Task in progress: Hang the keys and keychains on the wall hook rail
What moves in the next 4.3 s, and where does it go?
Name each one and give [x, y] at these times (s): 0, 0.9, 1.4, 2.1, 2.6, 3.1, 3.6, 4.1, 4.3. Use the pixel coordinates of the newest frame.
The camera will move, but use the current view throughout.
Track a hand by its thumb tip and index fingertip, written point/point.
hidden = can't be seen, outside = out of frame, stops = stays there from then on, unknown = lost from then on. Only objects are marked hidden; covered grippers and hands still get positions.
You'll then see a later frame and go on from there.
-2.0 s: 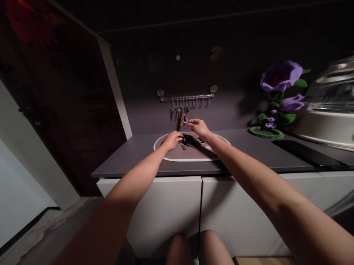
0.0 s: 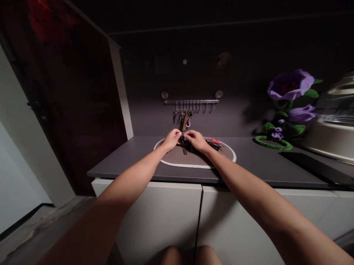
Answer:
small bunch of black-headed keys: [182, 139] [190, 130] [196, 116] stops
right hand: [184, 135]/[184, 137] [191, 126]/[191, 128] [197, 109]/[197, 111] [196, 109]/[195, 110] [195, 112]/[195, 112] unknown

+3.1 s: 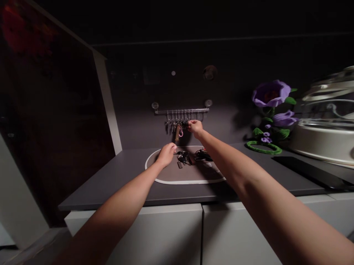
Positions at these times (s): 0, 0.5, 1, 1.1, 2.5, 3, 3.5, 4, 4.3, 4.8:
silver key bunch with small dark tag: [180, 160] [180, 160] [180, 160] [180, 160] [181, 157] [180, 156] [182, 154] [188, 147] [193, 131] [191, 125]
left hand: [175, 147]/[176, 151] [175, 148]/[177, 151] [178, 147]/[178, 147] [180, 148]/[179, 148] [178, 147]/[177, 147] [179, 145]/[177, 145] [182, 144]/[179, 144] [180, 144]/[181, 148] [183, 148]/[182, 154] [183, 148]/[183, 154]

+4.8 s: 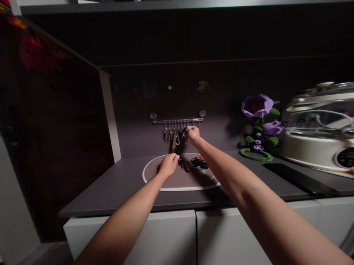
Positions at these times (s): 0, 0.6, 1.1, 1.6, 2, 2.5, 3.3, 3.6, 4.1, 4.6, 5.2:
key bunch with black fob and brown tab: [184, 163] [184, 163] [184, 163] [184, 163] [184, 163] [184, 163] [179, 163] [176, 162] [175, 157] stops
left hand: [178, 156]/[178, 162] [177, 156]/[178, 161] [176, 156]/[176, 161] [174, 156]/[175, 159] [175, 159]/[178, 158] [178, 161]/[181, 159] [177, 157]/[178, 160] [174, 154]/[175, 156] [172, 151]/[174, 153] [174, 147]/[175, 148] [178, 149]/[179, 150]
right hand: [188, 127]/[187, 128] [186, 129]/[186, 130] [186, 130]/[185, 131] [186, 132]/[186, 131] [187, 136]/[186, 133] [185, 155]/[183, 152] [184, 157]/[180, 155] [179, 160]/[179, 155] [182, 153]/[180, 149] [181, 156]/[179, 152] [178, 154]/[179, 147]

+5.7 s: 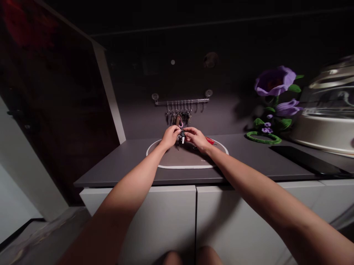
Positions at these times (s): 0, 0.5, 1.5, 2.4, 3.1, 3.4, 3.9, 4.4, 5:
key bunch with black fob and brown tab: [182, 138] [182, 136] [186, 133] [194, 114] [194, 117] stops
left hand: [180, 130]/[181, 133] [178, 129]/[179, 130] [182, 127]/[182, 127] [182, 132]/[185, 134] [182, 133]/[184, 135] [182, 133]/[185, 136] [183, 134]/[185, 137] [194, 138]/[196, 136] [201, 143]/[206, 143]
right hand: [185, 134]/[184, 130] [185, 133]/[184, 130] [188, 127]/[188, 128] [196, 107]/[196, 107] [196, 111]/[195, 111] [196, 112]/[196, 112] [198, 117]/[198, 114] [206, 129]/[205, 126] [210, 138]/[207, 135]

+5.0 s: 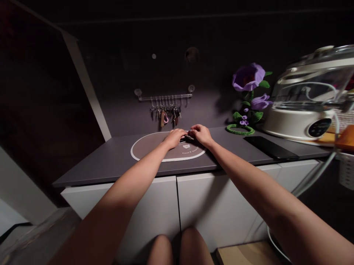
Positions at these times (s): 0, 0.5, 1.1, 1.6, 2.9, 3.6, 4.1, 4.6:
black car key with ring and braided cord: [188, 137] [186, 134] [181, 134] [182, 132] [183, 130] [183, 129] [183, 121] [185, 114]
left hand: [184, 137]/[189, 136] [180, 133]/[183, 134] [175, 125]/[176, 126] [173, 122]/[175, 122] [175, 118]/[176, 119] [175, 120]/[175, 121] [174, 119]/[174, 119] [175, 121]/[174, 125]
right hand: [193, 131]/[190, 129] [191, 132]/[189, 131] [188, 132]/[186, 131] [186, 130]/[185, 128] [188, 126]/[188, 127] [186, 118]/[187, 120] [186, 105]/[187, 111] [186, 99]/[187, 105]

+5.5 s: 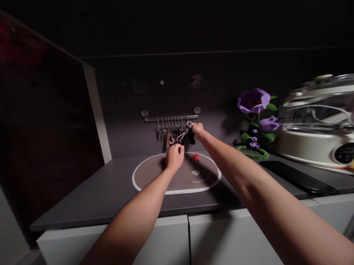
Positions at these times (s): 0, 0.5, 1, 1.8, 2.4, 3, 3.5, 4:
left hand: [183, 146]/[184, 151] [183, 147]/[184, 151] [185, 150]/[186, 152] [186, 157]/[188, 157] [186, 158]/[187, 158] [184, 154]/[185, 155] [184, 150]/[185, 152] [184, 152]/[185, 154]

